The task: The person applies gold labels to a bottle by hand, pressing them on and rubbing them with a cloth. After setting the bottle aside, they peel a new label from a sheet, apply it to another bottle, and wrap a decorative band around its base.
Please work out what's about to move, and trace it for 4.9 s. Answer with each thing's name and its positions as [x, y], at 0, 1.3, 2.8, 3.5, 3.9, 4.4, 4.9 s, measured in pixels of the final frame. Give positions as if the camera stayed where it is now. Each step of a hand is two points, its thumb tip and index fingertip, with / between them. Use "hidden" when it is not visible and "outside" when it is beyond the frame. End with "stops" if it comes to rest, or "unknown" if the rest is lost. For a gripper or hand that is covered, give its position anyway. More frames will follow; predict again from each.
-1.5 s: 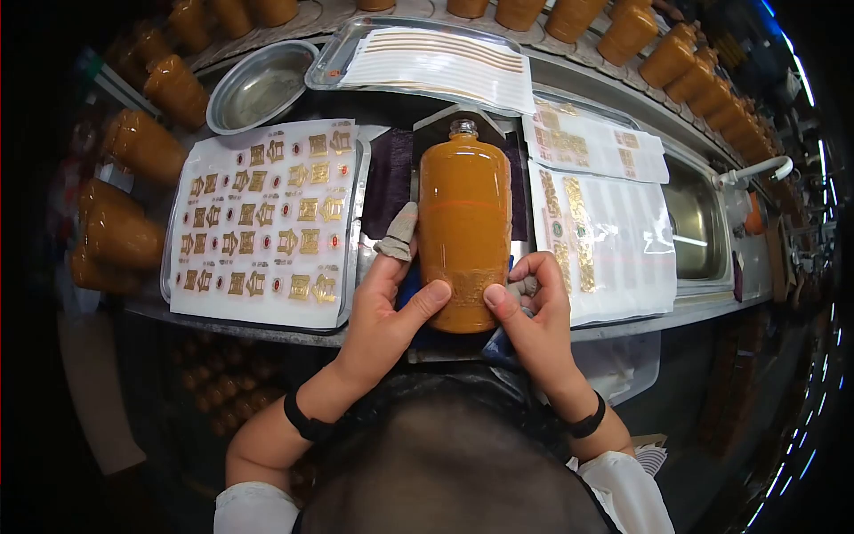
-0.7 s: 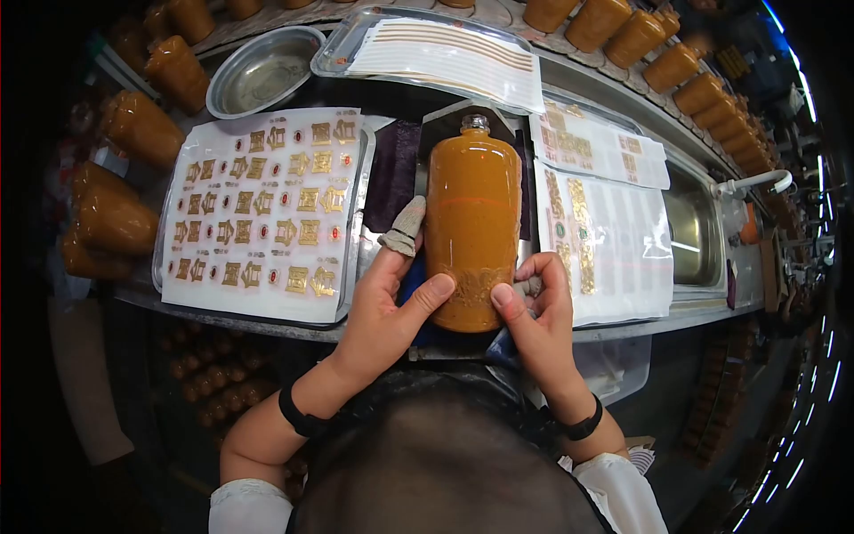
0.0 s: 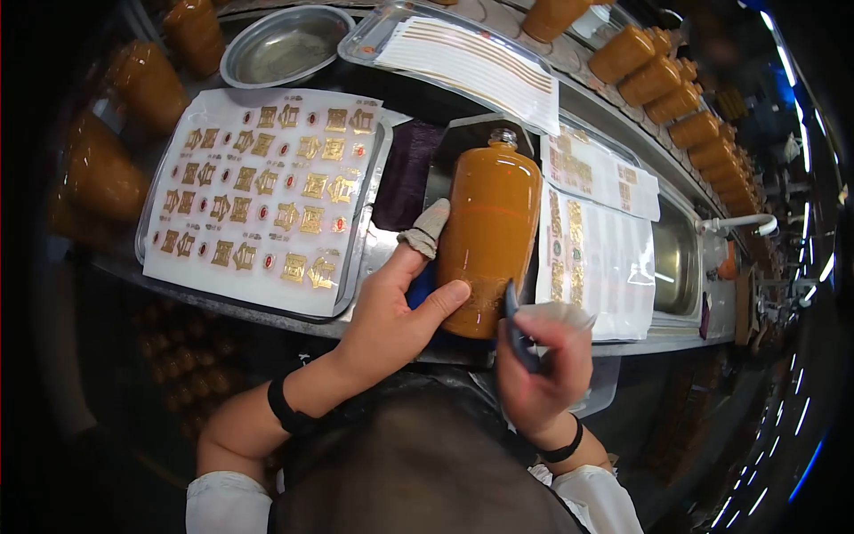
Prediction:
dark blue squeegee: [518, 331] [570, 270] [509, 324] [527, 328] [563, 300] [544, 356] [544, 356]
left hand: [461, 287]/[441, 210] [442, 284]/[435, 221] [471, 338]/[489, 266] [471, 338]/[462, 252] [477, 340]/[498, 291] [483, 339]/[453, 233] [492, 300]/[464, 225]
right hand: [509, 329]/[523, 319] [535, 265]/[558, 254] [516, 343]/[521, 343] [544, 321]/[560, 309] [562, 286]/[576, 280] [533, 305]/[529, 300] [513, 301]/[523, 290]

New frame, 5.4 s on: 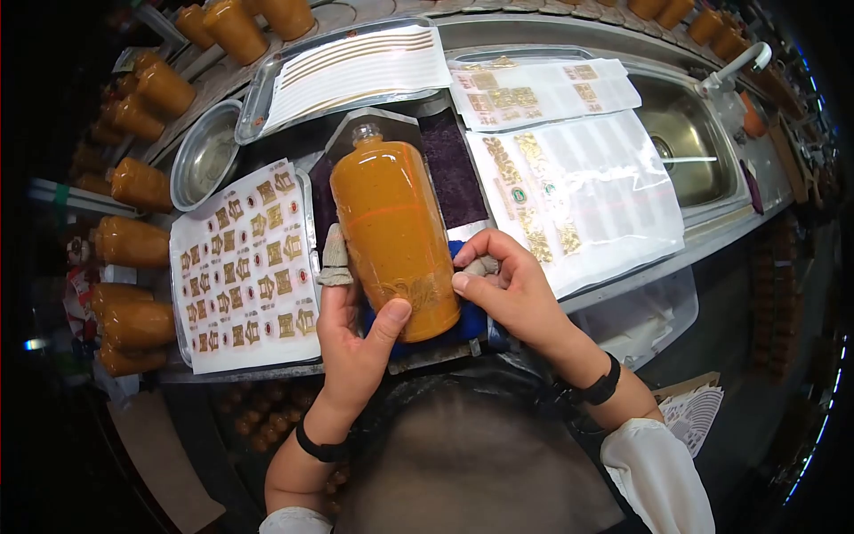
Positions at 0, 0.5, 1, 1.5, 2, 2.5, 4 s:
dark blue squeegee: [496, 336] [496, 336] [496, 336] [496, 336] [496, 336] [496, 336] [494, 272]
left hand: [402, 301]/[359, 238] [382, 303]/[351, 237] [404, 308]/[352, 237] [408, 305]/[352, 232] [413, 307]/[364, 240] [417, 307]/[366, 241] [420, 326]/[358, 248]
right hand: [454, 281]/[461, 268] [439, 284]/[451, 286] [441, 278]/[452, 280] [452, 258]/[461, 262] [456, 268]/[460, 267] [438, 274]/[459, 264] [481, 261]/[496, 245]

